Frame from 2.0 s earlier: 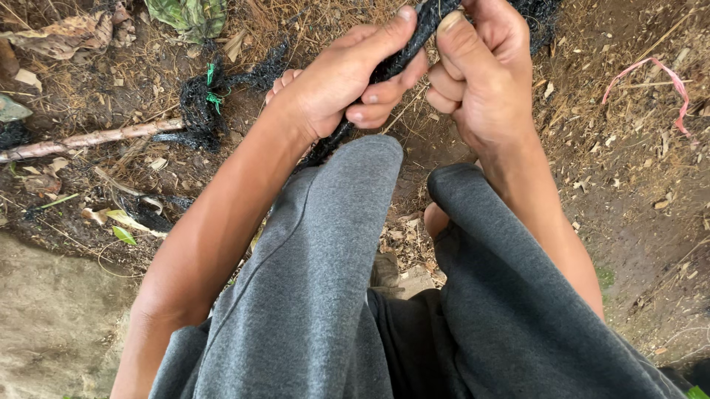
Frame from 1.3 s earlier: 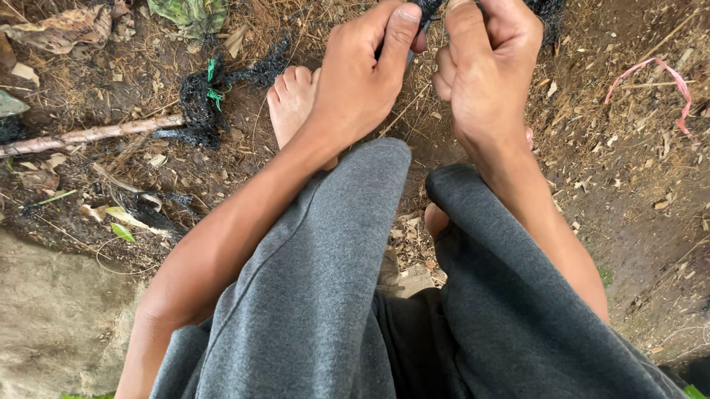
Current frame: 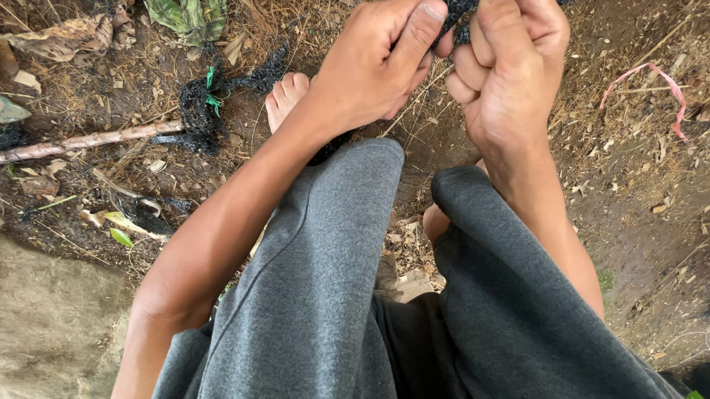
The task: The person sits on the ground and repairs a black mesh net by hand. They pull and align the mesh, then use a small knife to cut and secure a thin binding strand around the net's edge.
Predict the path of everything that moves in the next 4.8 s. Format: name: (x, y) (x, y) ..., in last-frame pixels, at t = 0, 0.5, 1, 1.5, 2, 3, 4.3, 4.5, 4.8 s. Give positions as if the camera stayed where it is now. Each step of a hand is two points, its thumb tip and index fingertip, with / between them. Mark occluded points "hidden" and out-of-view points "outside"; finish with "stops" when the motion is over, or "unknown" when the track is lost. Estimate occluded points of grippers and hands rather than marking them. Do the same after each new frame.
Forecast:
rolled black mesh net: (456, 11) (449, 18) (443, 28) (441, 32) (423, 23) (425, 32) (413, 18) (419, 19) (427, 20)
left hand: outside/(457, 34) outside/(450, 43) outside/(452, 65) (461, 44)/(448, 33) (416, 50)/(445, 68) (409, 46)/(445, 96) (425, 15)/(430, 41) (426, 14)/(432, 58) (431, 18)/(433, 65)
right hand: outside/(489, 30) outside/(503, 51) (497, 2)/(488, 46) outside/(515, 46) outside/(476, 43) (480, 6)/(482, 54) (461, 1)/(450, 29) outside/(457, 33) (472, 6)/(468, 46)

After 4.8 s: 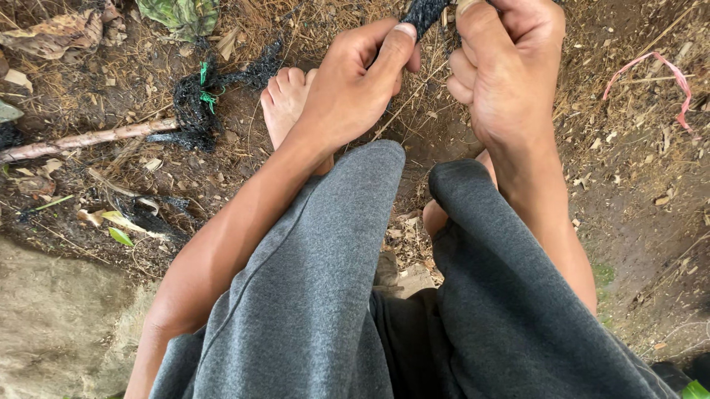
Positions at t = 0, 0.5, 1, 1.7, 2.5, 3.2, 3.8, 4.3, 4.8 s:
rolled black mesh net: (425, 11) (439, 22) (427, 9) (376, 6) (322, 3) (298, 24) (281, 32) (233, 3) (242, 32)
thin tan binding strand: hidden hidden (451, 3) (437, 3) (389, 19) (350, 25) (336, 64) (329, 87) (300, 84)
left hand: (428, 10)/(431, 58) (430, 20)/(426, 83) (444, 13)/outside outside outside outside outside outside outside
right hand: outside/(468, 38) (475, 12)/outside outside/(457, 1) (452, 15)/(449, 22) (421, 60)/(419, 58) (401, 78)/(400, 73) (383, 99)/(384, 92) (364, 106)/(362, 98) (358, 116)/(356, 107)

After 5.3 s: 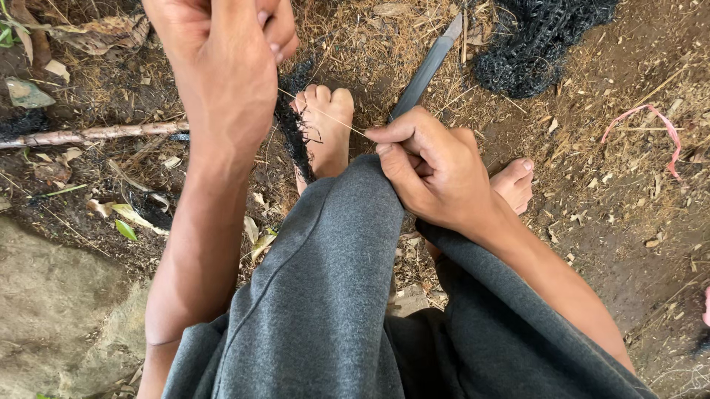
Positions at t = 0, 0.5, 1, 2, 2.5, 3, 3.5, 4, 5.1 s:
rolled black mesh net: (284, 111) (267, 108) (241, 92) (263, 80) (287, 78) (317, 78) (338, 110) outside (569, 38)
thin tan binding strand: (331, 117) (323, 122) (323, 125) (363, 133) (373, 128) (380, 120) (399, 105) hidden (649, 85)
left hand: outside/(260, 34) outside outside outside/(197, 41) outside/(226, 59) outside/(257, 45) outside/(322, 30) outside/(442, 17) (486, 101)/(492, 62)
right hand: (381, 145)/(378, 136) (379, 148)/(377, 139) (393, 144)/(433, 167) (438, 144)/(479, 177) (450, 150)/(492, 183) (452, 144)/(495, 180) (493, 92)/(529, 129) (377, 83)/(414, 90) (615, 29)/(622, 85)

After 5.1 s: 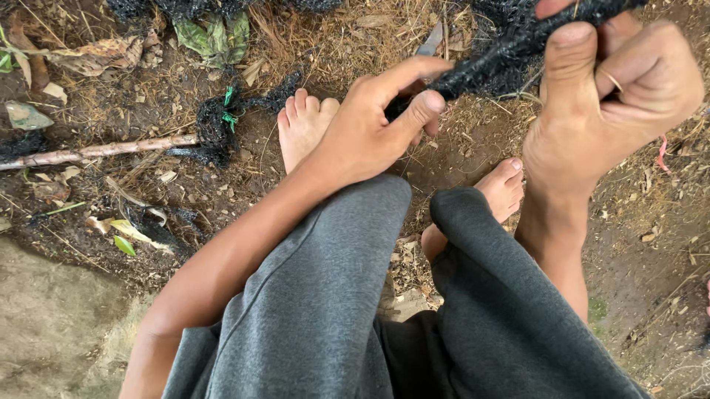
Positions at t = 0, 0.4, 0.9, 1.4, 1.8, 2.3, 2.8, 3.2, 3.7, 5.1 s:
rolled black mesh net: (532, 40) (656, 60) (604, 49) (450, 33) (459, 40) (477, 27) (433, 30) (473, 45) (465, 35) (425, 41)
thin tan binding strand: (610, 80) (574, 112) (638, 106) (474, 32) (465, 27) (501, 34) (432, 44) (476, 54) (483, 54) (429, 69)
left hand: (459, 102)/(465, 65) (331, 81)/(336, 88) (483, 92)/(485, 25) (444, 52)/(432, 87) (422, 65)/(427, 122) (441, 70)/(446, 92) (421, 63)/(418, 103) (421, 94)/(409, 144) (425, 86)/(423, 113) (416, 81)/(396, 95)
right hand: (572, 30)/(586, 81) outside (631, 47)/(612, 97) (484, 53)/(510, 109) (478, 55)/(493, 80) (465, 44)/(507, 73) (447, 50)/(484, 82) (447, 88)/(458, 58) (447, 66)/(460, 60) (424, 98)/(427, 94)

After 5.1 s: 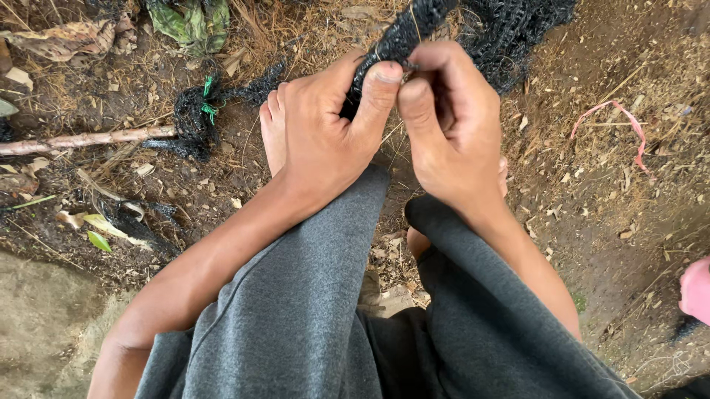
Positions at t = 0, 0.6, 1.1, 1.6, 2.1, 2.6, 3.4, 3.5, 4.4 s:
rolled black mesh net: (408, 31) (406, 41) (438, 31) (419, 33) (478, 53) (437, 51) (456, 47) (456, 50) (453, 41)
thin tan binding strand: (413, 61) (407, 44) (424, 56) (409, 75) (452, 74) (428, 90) (447, 82) (440, 86) (429, 77)
left hand: (398, 72)/(379, 88) (361, 77)/(402, 64) (409, 79)/(407, 95) (387, 76)/(390, 124) (430, 108)/(418, 105) (404, 92)/(398, 140) (431, 91)/(424, 110) (419, 85)/(421, 127) (414, 85)/(410, 99)
right hand: (406, 90)/(411, 88) (399, 91)/(396, 52) (430, 59)/(436, 24) (415, 89)/(407, 39) (452, 84)/(463, 41) (432, 102)/(416, 55) (451, 96)/(437, 60) (444, 95)/(429, 72) (443, 77)/(434, 39)

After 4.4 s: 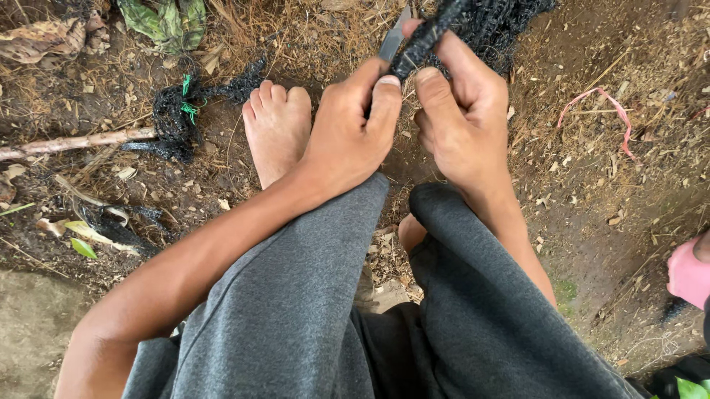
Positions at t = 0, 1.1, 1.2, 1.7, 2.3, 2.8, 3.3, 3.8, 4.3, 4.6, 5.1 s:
rolled black mesh net: (433, 31) (426, 18) (414, 19) (455, 48) (354, 8) (372, 79) (337, 60) (328, 82) (310, 79) (313, 90) (318, 105)
thin tan binding strand: (410, 69) (407, 73) (408, 69) (424, 87) (375, 128) (372, 119) (362, 125) (343, 108) (348, 139) (343, 136) (335, 131)
left hand: (396, 77)/(392, 92) (393, 67)/(395, 106) (383, 69)/(389, 111) (400, 66)/(406, 96) outside/(404, 25) outside/(368, 26) outside/(325, 12) outside/(260, 26) outside/(268, 51) outside/(324, 56) outside/(264, 51)
right hand: (424, 69)/(414, 29) (416, 76)/(400, 50) (412, 82)/(396, 46) (415, 104)/(429, 95) (388, 124)/(402, 149) (381, 130)/(391, 150) (370, 137)/(356, 137) (355, 111)/(359, 95) (354, 154)/(362, 149) (340, 123)/(339, 99) (351, 133)/(340, 113)

